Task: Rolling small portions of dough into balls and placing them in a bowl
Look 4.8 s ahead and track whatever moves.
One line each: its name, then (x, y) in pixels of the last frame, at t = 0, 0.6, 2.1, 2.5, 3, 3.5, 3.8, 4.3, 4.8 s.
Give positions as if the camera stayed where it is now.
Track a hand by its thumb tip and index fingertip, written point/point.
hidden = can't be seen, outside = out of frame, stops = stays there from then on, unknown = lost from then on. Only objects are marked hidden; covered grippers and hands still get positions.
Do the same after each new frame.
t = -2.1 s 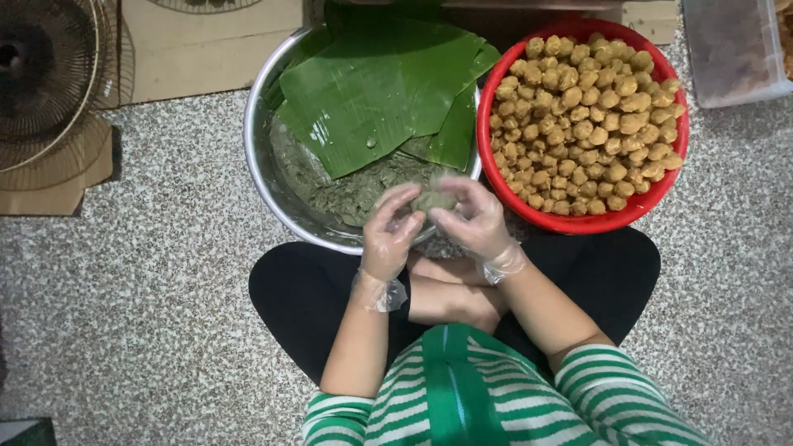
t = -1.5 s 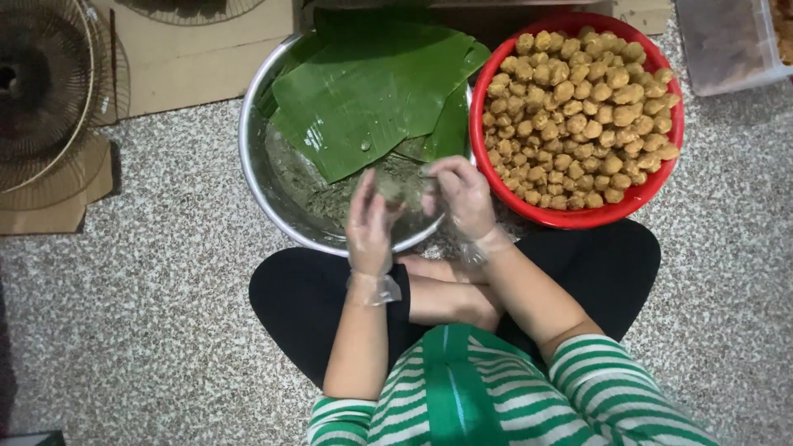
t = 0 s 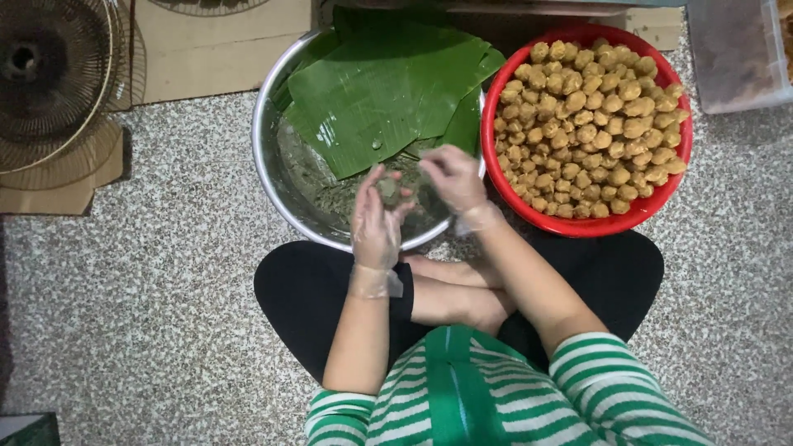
green dough ball: (388, 191) hidden (512, 118) hidden hidden hidden hidden hidden hidden
left hand: (370, 189)/(383, 165) (375, 192)/(411, 162) (357, 187)/(390, 169) (368, 189)/(397, 179) (309, 192)/(351, 181) (318, 182)/(350, 183) (379, 182)/(377, 178) (404, 185)/(411, 202) (379, 177)/(385, 179)
right hand: (419, 174)/(423, 169) (361, 254)/(361, 164) (522, 93)/(502, 92) outside/(538, 1) (406, 173)/(420, 158) (382, 210)/(390, 199) (393, 211)/(392, 183) (393, 225)/(402, 193) (406, 185)/(401, 172)

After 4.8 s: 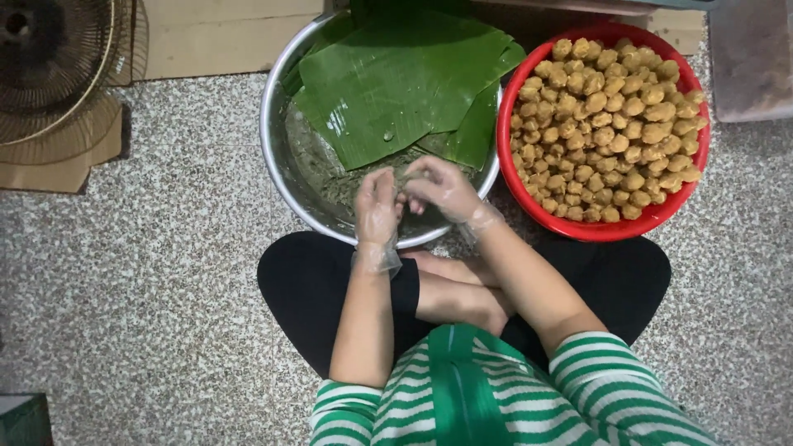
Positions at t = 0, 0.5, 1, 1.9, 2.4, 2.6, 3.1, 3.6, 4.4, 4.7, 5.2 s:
green dough ball: (400, 186) (401, 189) (397, 189) (409, 192) (417, 193) (426, 183) (426, 187) (432, 191) (437, 192) (430, 180) (432, 185)
yellow filling ball: hidden hidden hidden hidden hidden hidden hidden (475, 190) (438, 197) (435, 192) (432, 185)
left hand: (385, 173)/(390, 174) (390, 179)/(400, 165) (393, 178)/(390, 165) (421, 195)/(451, 199) (402, 177)/(426, 181) (397, 178)/(431, 167) (418, 180)/(429, 163) (436, 186)/(437, 182) (440, 195)/(437, 163) (429, 191)/(421, 152) (435, 207)/(421, 178)
right hand: (412, 181)/(408, 168) (394, 196)/(396, 173) (421, 191)/(417, 156) (392, 190)/(416, 98) (405, 194)/(411, 160) (415, 197)/(424, 156) (546, 146)/(573, 131) (462, 206)/(476, 183) (428, 218)/(445, 157) (427, 198)/(431, 172) (440, 188)/(438, 168)

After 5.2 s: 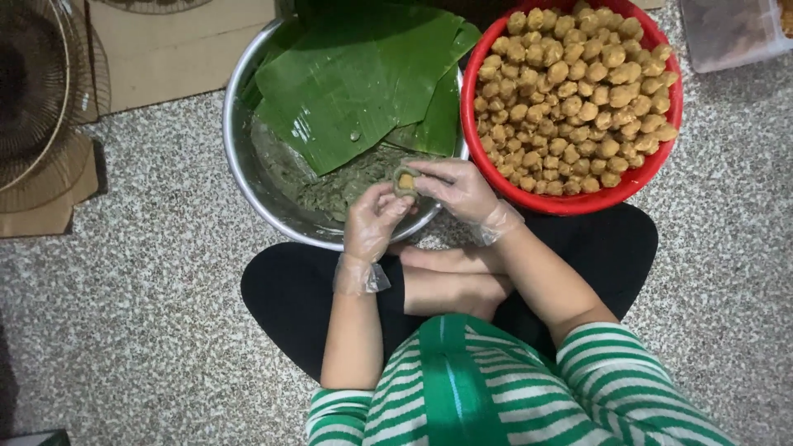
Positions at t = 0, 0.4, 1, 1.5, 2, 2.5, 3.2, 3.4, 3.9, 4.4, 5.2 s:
green dough ball: (405, 182) (400, 184) (396, 182) (407, 193) (411, 197) (408, 193) (386, 193) (394, 195) (400, 195) (385, 195) hidden
left hand: (412, 203)/(396, 176) (396, 193)/(393, 172) (392, 196)/(394, 173) (408, 209)/(403, 180) (424, 215)/(402, 181) (416, 212)/(402, 188) (377, 186)/(385, 169) (378, 184)/(397, 177) (388, 196)/(397, 178) (357, 181)/(387, 173) (344, 192)/(380, 152)
right hand: (412, 185)/(407, 165) (399, 208)/(398, 167) (403, 194)/(400, 177) (411, 205)/(409, 183) (420, 192)/(417, 184) (419, 193)/(422, 179) (401, 195)/(394, 168) (394, 203)/(390, 184) (405, 200)/(407, 193) (413, 185)/(414, 175) (331, 263)/(320, 175)

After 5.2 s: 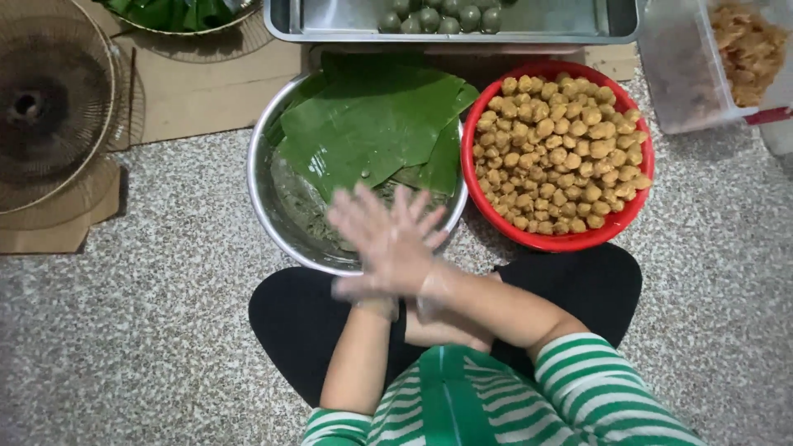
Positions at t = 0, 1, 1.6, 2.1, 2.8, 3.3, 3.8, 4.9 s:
green dough ball: hidden (395, 211) (467, 188) (510, 75) hidden hidden hidden hidden
left hand: (358, 219)/(391, 187) (364, 200)/(394, 182) (364, 206)/(386, 195) (369, 213)/(385, 201) (348, 214)/(381, 226) (354, 207)/(369, 210) (411, 216)/(397, 209) (374, 212)/(399, 193)
right hand: (343, 283)/(338, 203) (415, 206)/(408, 170) (479, 153)/(467, 180) (536, 48)/(512, 51) (397, 247)/(394, 216) (389, 229)/(393, 226) (405, 236)/(386, 198) (350, 229)/(361, 150)

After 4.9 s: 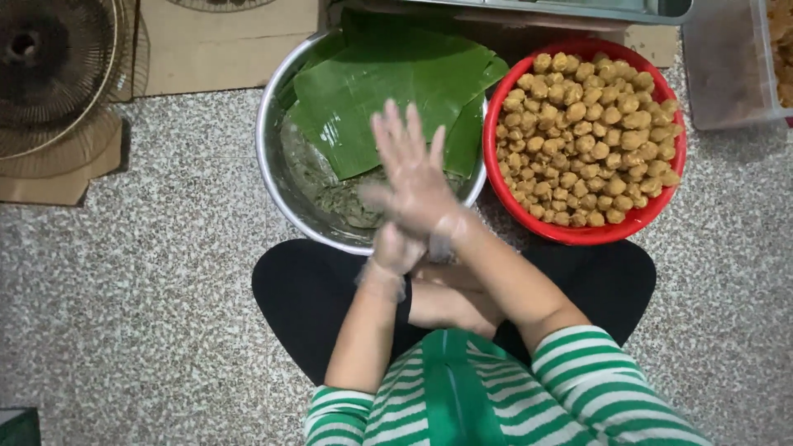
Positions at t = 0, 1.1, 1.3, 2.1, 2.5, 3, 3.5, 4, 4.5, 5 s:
green dough ball: hidden (415, 196) (415, 204) (419, 199) (431, 205) (439, 212) (444, 212) (448, 213) (445, 219) (451, 217)
yellow filling ball: hidden hidden hidden hidden (541, 132) (469, 205) (449, 215) (448, 217) (447, 219) hidden
left hand: (383, 189)/(410, 171) (407, 197)/(412, 176) (383, 195)/(416, 175) (409, 190)/(417, 174) (425, 192)/(426, 181) (438, 216)/(435, 205) (456, 222)/(452, 196) (443, 224)/(444, 183) (452, 241)/(442, 195) (452, 227)/(458, 202)
right hand: (358, 207)/(374, 122) (416, 199)/(416, 167) (404, 208)/(414, 195) (537, 125)/(541, 100) (516, 143)/(538, 138) (459, 222)/(468, 195) (447, 227)/(451, 195) (448, 226)/(447, 201) (451, 230)/(446, 197) (444, 237)/(449, 207)

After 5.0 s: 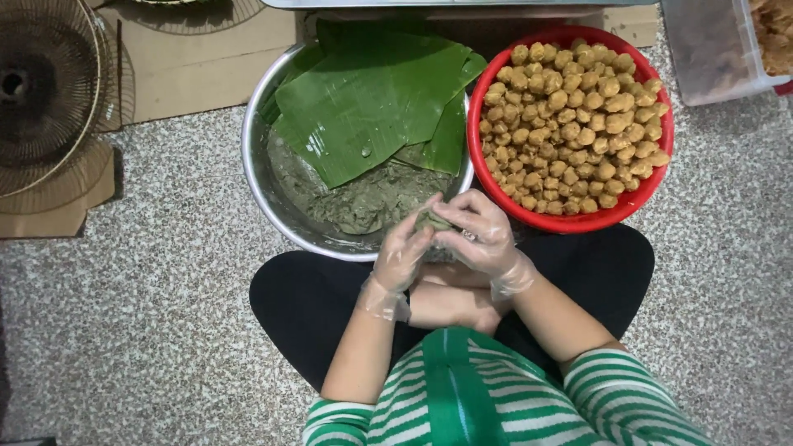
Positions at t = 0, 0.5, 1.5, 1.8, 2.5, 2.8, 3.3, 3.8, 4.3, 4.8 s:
green dough ball: (435, 221) (432, 217) (439, 213) (442, 215) (393, 206) (408, 217) (412, 215) (391, 208) hidden hidden
left hand: (436, 230)/(441, 204) (425, 225)/(424, 201) (444, 236)/(420, 198) (438, 232)/(429, 204) (377, 204)/(390, 184) (399, 212)/(406, 193) (410, 221)/(411, 195) (374, 201)/(387, 185) (391, 221)/(383, 166) (352, 196)/(378, 158)
right hand: (429, 241)/(432, 211) (427, 230)/(428, 203) (428, 217)/(432, 201) (441, 217)/(438, 200) (422, 193)/(413, 181) (401, 233)/(396, 201) (415, 222)/(416, 208) (428, 194)/(425, 184) (368, 201)/(376, 139) (339, 231)/(346, 145)

